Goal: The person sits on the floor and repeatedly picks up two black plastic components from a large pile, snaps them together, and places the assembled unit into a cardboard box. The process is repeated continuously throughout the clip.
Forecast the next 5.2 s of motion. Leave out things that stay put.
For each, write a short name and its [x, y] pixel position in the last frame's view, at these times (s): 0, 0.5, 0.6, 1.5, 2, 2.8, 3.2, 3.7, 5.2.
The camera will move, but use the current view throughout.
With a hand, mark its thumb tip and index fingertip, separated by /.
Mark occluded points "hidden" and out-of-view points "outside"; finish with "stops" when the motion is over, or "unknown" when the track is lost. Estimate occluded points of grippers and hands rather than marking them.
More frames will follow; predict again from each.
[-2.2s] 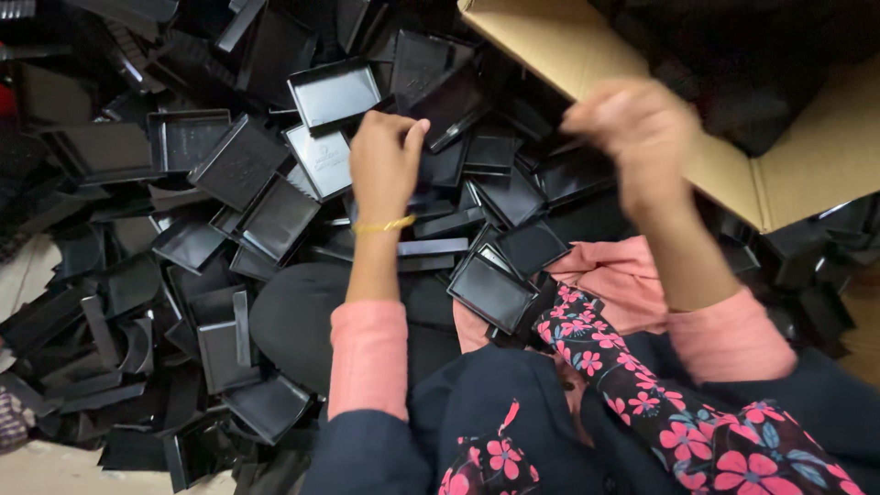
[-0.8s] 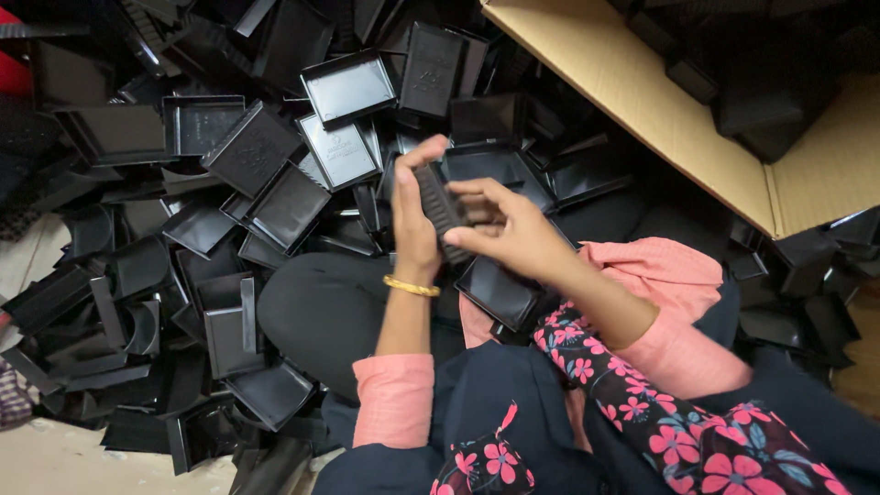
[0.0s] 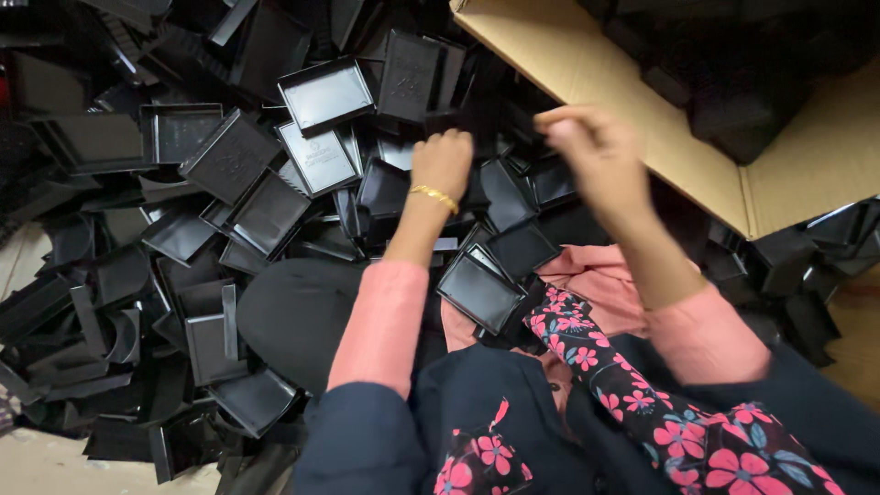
black ribbed plastic case half: [394, 173] [353, 203] [365, 204] [403, 207] [441, 220] [439, 229] hidden hidden hidden
black plastic lid: hidden [425, 154] [426, 158] [451, 222] [455, 214] [442, 238] hidden hidden hidden
black ribbed plastic case half: [411, 76] [411, 76] [411, 76] [411, 76] [411, 76] [411, 76] [418, 137] [428, 217] [442, 242]
black plastic lid: hidden hidden hidden hidden hidden [498, 193] [498, 193] [494, 178] [447, 256]
left hand: [459, 146]/[460, 139] [349, 209]/[326, 150] [345, 202]/[332, 161] [353, 185]/[398, 149] [400, 184]/[423, 151] [420, 191]/[390, 215] [461, 87]/[434, 25] [424, 204]/[422, 158] [367, 196]/[406, 217]
right hand: [565, 118]/[558, 104] [455, 145]/[449, 104] [462, 132]/[453, 96] [445, 235]/[456, 170] [439, 236]/[456, 161] [465, 257]/[470, 235] [604, 139]/[571, 131] [499, 181]/[505, 149] [473, 273]/[488, 240]

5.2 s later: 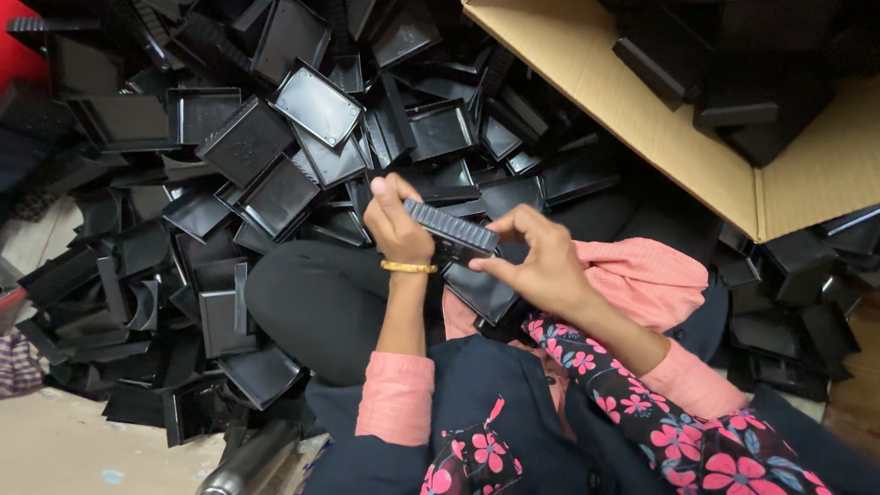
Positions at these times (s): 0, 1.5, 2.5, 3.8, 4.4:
black ribbed plastic case half: [439, 131] [465, 216] hidden hidden hidden
black plastic lid: [512, 197] [483, 213] hidden hidden hidden
black ribbed plastic case half: [389, 121] [389, 121] [391, 112] [459, 230] [444, 244]
black plastic lid: hidden hidden [482, 283] [481, 228] [446, 257]
left hand: [377, 178]/[415, 202] [452, 197]/[457, 151] [455, 100]/[434, 104] [441, 200]/[463, 169] [376, 203]/[404, 218]
right hand: [479, 260]/[496, 229] [477, 243]/[496, 177] [612, 162]/[594, 149] [479, 254]/[499, 194] [471, 276]/[487, 245]

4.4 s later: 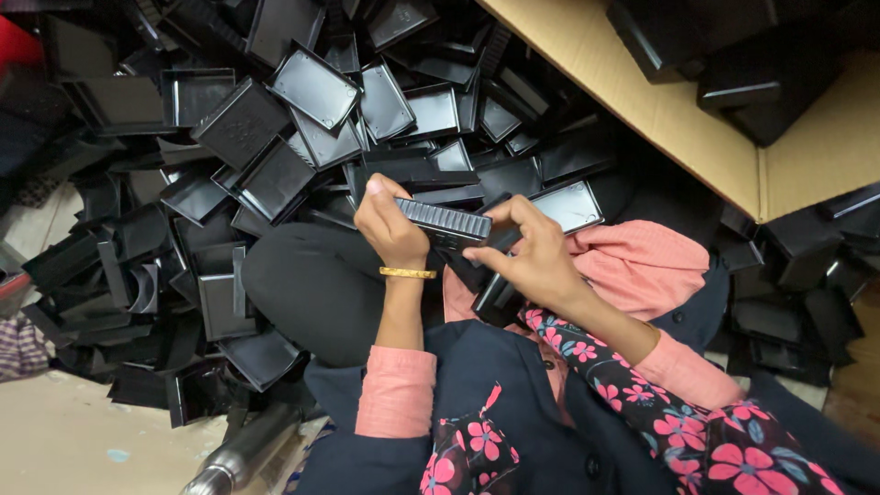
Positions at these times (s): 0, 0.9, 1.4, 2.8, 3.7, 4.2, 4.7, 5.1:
black ribbed plastic case half: [385, 100] [412, 159] [450, 207] [464, 205] hidden hidden hidden hidden
black plastic lid: [564, 209] [550, 182] [476, 190] [461, 222] hidden hidden hidden hidden
black ribbed plastic case half: hidden [396, 124] [396, 124] [396, 124] [452, 148] [447, 187] [450, 196] [433, 221]
black plastic lid: hidden hidden hidden [504, 178] [554, 159] [481, 193] [467, 190] [437, 235]
left hand: [374, 180]/[403, 197] [411, 168]/[378, 134] [402, 171]/[439, 140] [421, 154]/[416, 180] [443, 150]/[431, 104] [410, 171]/[444, 139] [412, 175]/[441, 148] [358, 181]/[397, 196]
right hand: [471, 255]/[488, 224] [538, 218]/[544, 148] [473, 233]/[501, 202] [490, 243]/[507, 215] [568, 184]/[578, 153] [477, 240]/[496, 171] [471, 242]/[482, 186] [464, 259]/[480, 224]

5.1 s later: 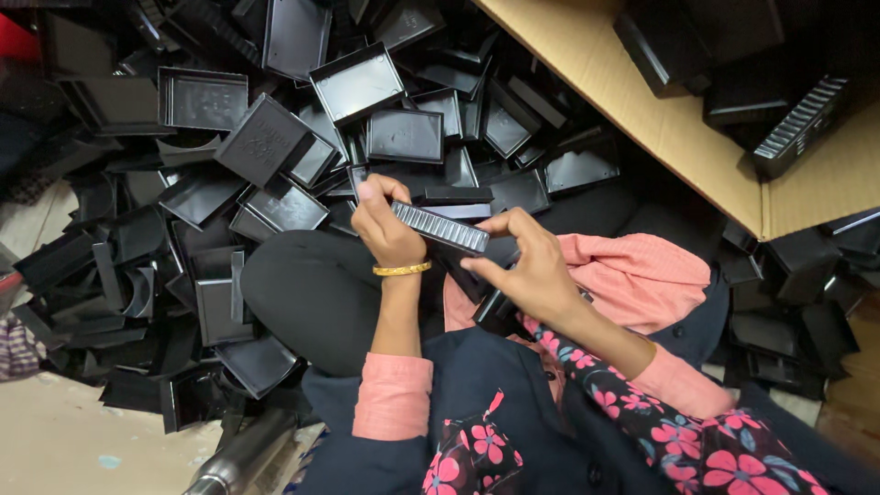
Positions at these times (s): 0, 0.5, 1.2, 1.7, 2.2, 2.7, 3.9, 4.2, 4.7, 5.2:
black ribbed plastic case half: [263, 139] [277, 137] [379, 187] [397, 217] [626, 33] hidden hidden hidden hidden hidden
black plastic lid: hidden [514, 193] [423, 170] [411, 227] [648, 44] hidden hidden hidden hidden hidden
black ribbed plastic case half: [204, 99] [204, 99] [204, 99] [204, 99] [347, 144] [367, 150] [443, 229] [424, 228] hidden hidden
black plastic lid: hidden hidden hidden [431, 179] [431, 179] [448, 179] [440, 245] [423, 241] hidden hidden
black ribbed plastic case half: hidden hidden [344, 63] [344, 63] [344, 63] [344, 63] [344, 63] [344, 63] [365, 82] [390, 195]
left hand: [364, 185]/[402, 200] [319, 150]/[269, 81] [324, 172]/[357, 134] [329, 176]/[374, 190] [369, 165]/[369, 170] [350, 174]/[302, 133] [382, 168]/[418, 186] [340, 187]/[384, 206] [401, 123]/[388, 120] [362, 167]/[384, 138]
right hand: [470, 266]/[486, 230] [667, 91]/[629, 69] [436, 212]/[440, 152] [432, 243]/[428, 211] [644, 71]/[602, 62] [470, 205]/[468, 173] [458, 247]/[452, 215] [456, 259]/[470, 227] [564, 170]/[559, 126] [522, 188]/[532, 145]

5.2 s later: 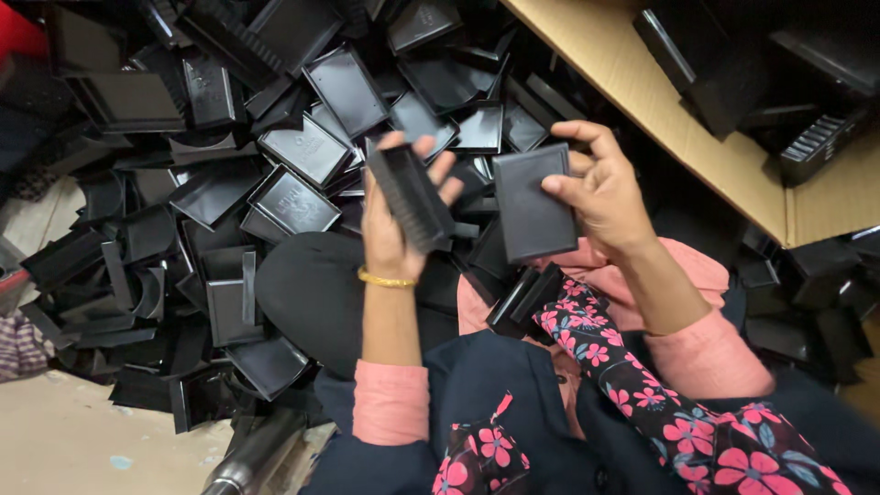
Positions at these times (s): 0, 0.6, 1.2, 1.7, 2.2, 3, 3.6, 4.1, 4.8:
black ribbed plastic case half: [410, 197] [452, 212] [465, 206] [451, 229] hidden hidden hidden hidden hidden
black plastic lid: [535, 202] [482, 205] [482, 203] [452, 242] hidden hidden hidden hidden hidden
black plastic tray: hidden hidden hidden hidden hidden [309, 125] [321, 164] [351, 193] hidden
black ribbed plastic case half: hidden hidden hidden hidden hidden [346, 58] [351, 105] stops
black plastic lid: hidden hidden hidden hidden hidden [524, 189] [524, 189] [508, 211] [493, 230]
left hand: [380, 167]/[402, 137] [420, 175]/[458, 155] [417, 175]/[459, 154] [368, 183]/[415, 200] unknown
right hand: [541, 190]/[553, 145] [474, 231]/[499, 168] [477, 244]/[481, 184] [487, 258]/[504, 231] [738, 160]/[662, 161] [794, 477]/[668, 369] outside/[587, 472] [466, 215]/[462, 175] [512, 226]/[519, 186]

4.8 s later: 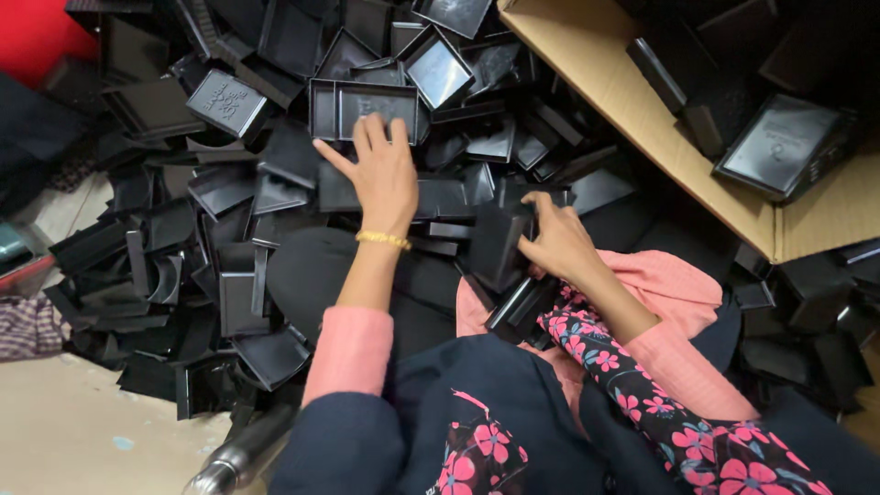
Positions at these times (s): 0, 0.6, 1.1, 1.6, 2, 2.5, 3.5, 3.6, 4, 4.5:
black ribbed plastic case half: [377, 113] [442, 205] [492, 232] [475, 247] hidden hidden hidden hidden hidden hidden
black plastic lid: [500, 241] [568, 173] [509, 227] [476, 262] hidden hidden hidden hidden hidden hidden
black ribbed plastic case half: hidden [407, 143] [407, 143] [407, 143] [412, 139] [377, 178] [509, 245] [496, 246] [508, 222] hidden
black plastic lid: hidden [539, 205] [539, 205] [539, 205] [539, 205] [517, 240] [504, 263] [499, 270] [515, 234] hidden
black ribbed plastic case half: hidden [353, 192] [353, 192] [353, 192] [353, 192] [353, 192] [353, 192] [353, 192] [353, 192] [383, 172]
black plastic lid: hidden hidden hidden hidden hidden hidden [545, 205] [545, 205] [535, 200] [526, 196]
left hand: [401, 145]/[399, 129] [410, 176]/[423, 140] [469, 189]/[494, 166] [403, 200]/[435, 224] [425, 123]/[434, 98] [371, 176]/[366, 136] [470, 190]/[495, 181] [447, 188]/[476, 205] [424, 178]/[446, 192] [410, 204]/[388, 133]
right hand: [518, 238]/[526, 200] [572, 211]/[587, 156] [511, 266]/[517, 211] [502, 290]/[523, 260] [703, 167]/[684, 150] [538, 259]/[523, 204] [529, 263]/[515, 229] [524, 273]/[513, 245] [567, 240]/[583, 225] [538, 223]/[543, 194]

